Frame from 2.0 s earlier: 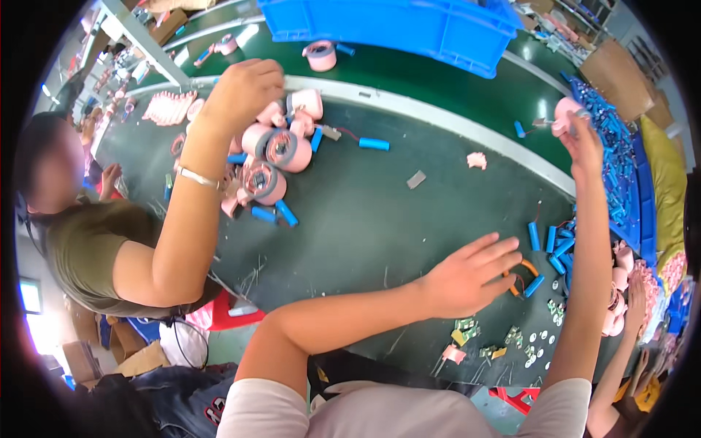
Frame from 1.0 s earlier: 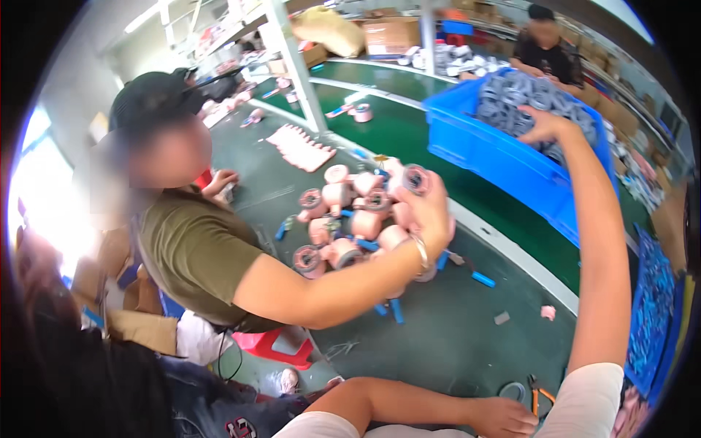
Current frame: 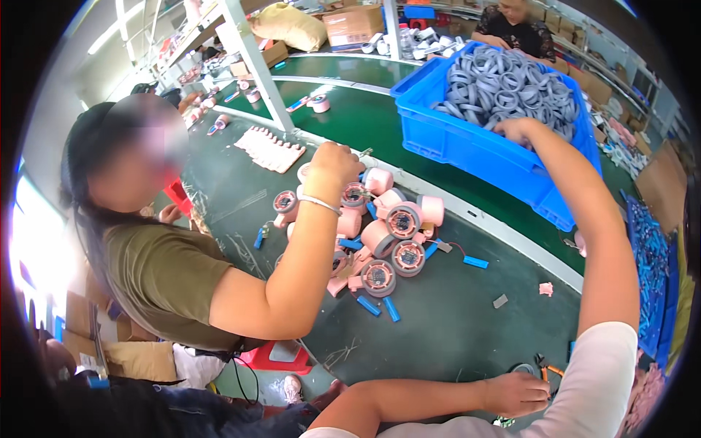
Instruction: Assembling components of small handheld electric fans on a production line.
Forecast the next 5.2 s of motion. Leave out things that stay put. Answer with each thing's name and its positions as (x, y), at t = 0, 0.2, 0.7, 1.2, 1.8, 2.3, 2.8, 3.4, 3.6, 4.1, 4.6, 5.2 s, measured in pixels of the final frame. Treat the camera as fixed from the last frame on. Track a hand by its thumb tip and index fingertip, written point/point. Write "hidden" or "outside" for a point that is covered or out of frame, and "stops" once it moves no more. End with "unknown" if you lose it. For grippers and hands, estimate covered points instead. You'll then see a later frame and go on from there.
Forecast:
bunch of grey plastic rings: hidden (516, 106) (556, 81) (408, 360) (418, 336) stops
grey plastic ring: (526, 373) (526, 373) (526, 373) (526, 373) (526, 373) (526, 373) (526, 373) (526, 373) (526, 373) (566, 378) (548, 399) (549, 399)
pink fan housing: hidden hidden hidden hidden hidden (590, 429) (585, 425) (552, 366) (538, 329) (555, 365) (553, 383) (552, 386)
left hand: (530, 408)/(536, 402) (528, 410)/(540, 402) (529, 408)/(541, 403) (530, 409)/(537, 405) (533, 390)/(547, 377) (521, 383)/(534, 382) (521, 360)/(534, 361) (542, 373)/(546, 313) (533, 328)/(523, 289) (535, 398)/(553, 332) (524, 419)/(562, 357) (525, 420)/(561, 358)
right hand: (505, 153)/(492, 136) (512, 127)/(501, 110) (550, 98)/(546, 78) (421, 385)/(400, 354) (440, 363)/(412, 341) (596, 399)/(606, 388) (573, 430)/(591, 418) (565, 353)/(568, 340) (519, 385)/(525, 376) (580, 368)/(581, 353) (545, 394)/(558, 388) (545, 394)/(560, 387)

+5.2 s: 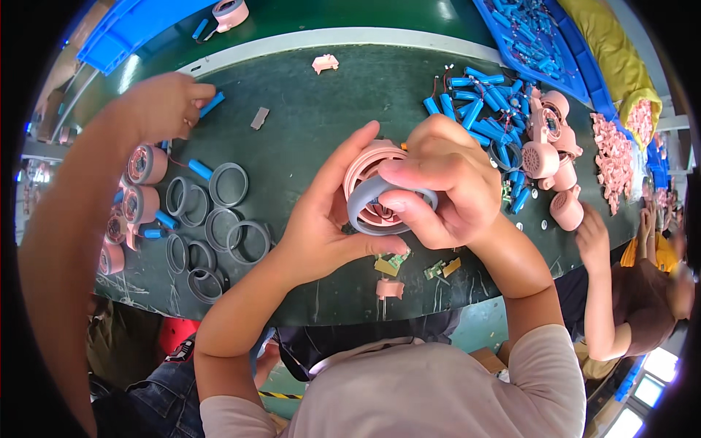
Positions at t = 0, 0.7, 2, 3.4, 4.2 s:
grey plastic ring: (389, 205) (377, 167) (393, 176) hidden hidden
pink fan housing: (378, 178) (380, 163) (375, 172) (350, 10) outside
blue battery with wire: hidden hidden (459, 190) (416, 28) (350, 8)
left hand: (399, 254)/(375, 125) (394, 201)/(372, 136) (364, 187)/(371, 159) (323, 152)/(303, 107) (369, 185)/(335, 109)
right hand: (378, 200)/(390, 173) (370, 119)/(388, 125) (414, 166)/(415, 152) outside (382, 111)/(384, 102)

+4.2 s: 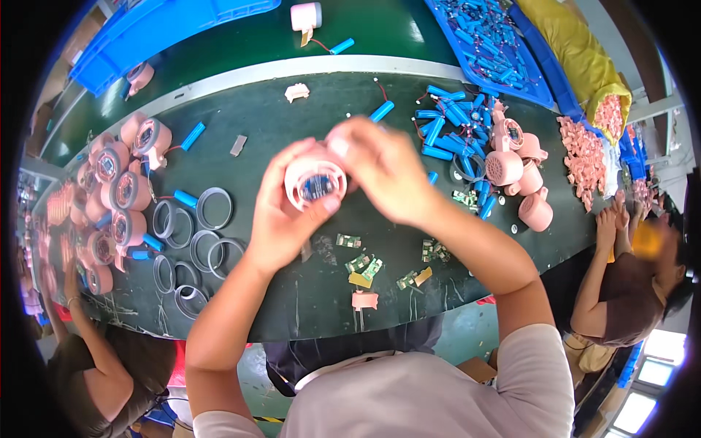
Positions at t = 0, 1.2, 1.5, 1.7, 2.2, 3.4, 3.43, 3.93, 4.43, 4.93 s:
pink fan housing: (315, 181) (320, 150) stops
blue battery with wire: (432, 177) (414, 187) (428, 182) stops
blue battery with wire: hidden hidden (457, 155) (485, 149) hidden hidden hidden hidden hidden (347, 192)
left hand: (339, 203)/(308, 134) (328, 215)/(329, 194) (317, 210)/(338, 193) (318, 239)/(350, 223) (348, 229)/(360, 210) (328, 190)/(331, 176) (326, 189)/(330, 174) (335, 194)/(339, 178) (327, 193)/(328, 181) (294, 181)/(282, 183)
right hand: (349, 134)/(351, 125) (377, 178)/(372, 165) (439, 117)/(435, 114) (507, 110)/(494, 98) (383, 208)/(378, 197) (357, 201)/(351, 186) (359, 197)/(354, 182) (354, 200)/(357, 193) (346, 207)/(341, 194) (379, 146)/(371, 118)

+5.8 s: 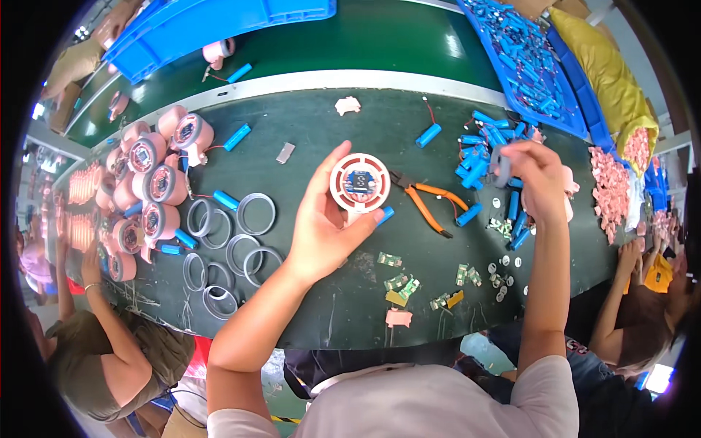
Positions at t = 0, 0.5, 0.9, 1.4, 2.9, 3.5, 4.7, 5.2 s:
pink fan housing: (359, 183) (354, 187) (370, 187) (387, 200) (367, 258) (384, 200) (379, 217) (372, 195)
grey plastic ring: (502, 166) (545, 166) (477, 174) (397, 226) (423, 246) (409, 214) (390, 222) (378, 196)
left hand: (379, 217)/(347, 145) (371, 217)/(342, 152) (387, 234)/(356, 154) (399, 261)/(374, 158) (367, 301)/(325, 212) (405, 257)/(373, 163) (396, 247)/(382, 179) (389, 235)/(360, 156)
right hand: (510, 153)/(503, 150) (555, 148)/(549, 137) (482, 158)/(472, 145) (402, 223)/(415, 192) (422, 226)/(424, 212) (416, 202)/(413, 174) (365, 166)/(360, 181) (392, 179)/(380, 155)

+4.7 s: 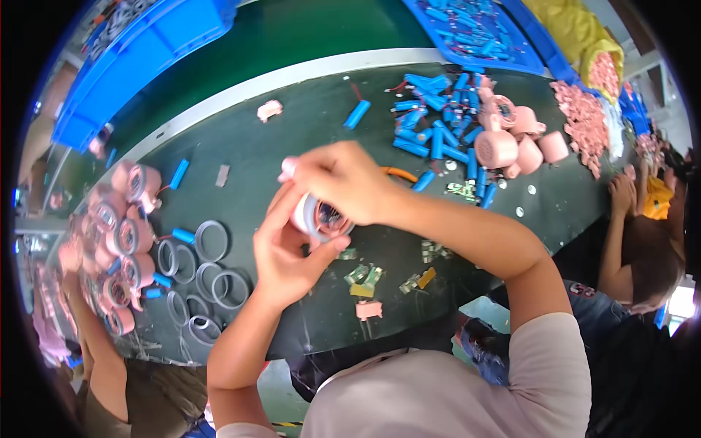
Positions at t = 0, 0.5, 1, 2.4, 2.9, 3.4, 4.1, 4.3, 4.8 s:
pink fan housing: (322, 214) (298, 198) (301, 209) (297, 199) (357, 30) (258, 33) stops
blue battery with wire: hidden hidden hidden hidden (262, 76) outside stops
grey plastic ring: (328, 218) (305, 195) (307, 220) (301, 199) (359, 28) hidden hidden hidden hidden
pink fan housing: hidden (502, 150) (502, 150) (502, 150) (502, 150) (487, 126) (321, 234) (331, 291) (285, 177)
grey plastic ring: (211, 241) (211, 241) (211, 241) (211, 241) (211, 241) (211, 241) (211, 241) (215, 240) (298, 189)
left hand: (345, 240)/(313, 175) (330, 231)/(282, 160) (337, 254)/(281, 165) (324, 222)/(284, 164) (298, 196)/(268, 162) (294, 206)/(288, 178) (334, 300)/(317, 167) (320, 368)/(337, 182) (327, 235)/(270, 148)
right hand: (290, 168)/(296, 181) (315, 175)/(298, 154) (313, 207)/(291, 171) (260, 131)/(262, 164) (342, 13)/(355, 21) (477, 141)/(488, 111) (269, 165)/(250, 157) (251, 239)/(234, 236) (331, 148)/(314, 122)

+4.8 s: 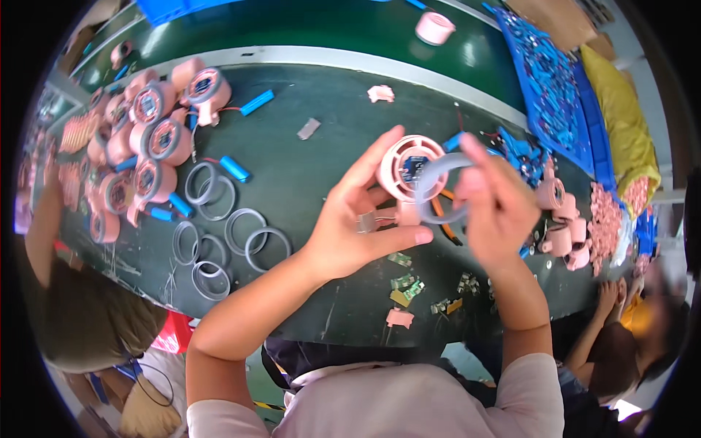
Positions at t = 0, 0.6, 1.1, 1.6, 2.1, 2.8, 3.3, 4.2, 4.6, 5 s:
pink fan housing: (414, 168) (427, 191) (431, 202) (412, 185) (421, 172) stops
grey plastic ring: (446, 188) (444, 219) (435, 209) (416, 183) (422, 169) stops
blue battery with wire: (452, 142) (452, 142) (452, 142) (452, 142) (459, 190) (440, 212) (426, 226) hidden hidden hidden
pink fan housing: hidden (554, 195) (554, 195) (554, 195) (554, 195) (554, 195) (554, 195) (566, 191) (403, 201) (413, 306)
left hand: (423, 237)/(397, 131) (420, 266)/(410, 145) (416, 249)/(425, 169) (408, 208)/(399, 156) (403, 219)/(409, 193) (403, 216)/(413, 198) (396, 204)/(403, 194) (394, 198)/(397, 169) (422, 228)/(412, 158) (392, 347)/(445, 297)
right hand: (475, 167)/(463, 136) (444, 214)/(457, 178) (448, 187)/(449, 152) (451, 102)/(466, 115) (467, 168)/(456, 154) (421, 221)/(422, 211) (404, 225)/(405, 207) (553, 204)/(564, 174) (432, 204)/(402, 171) (265, 236)/(244, 232)

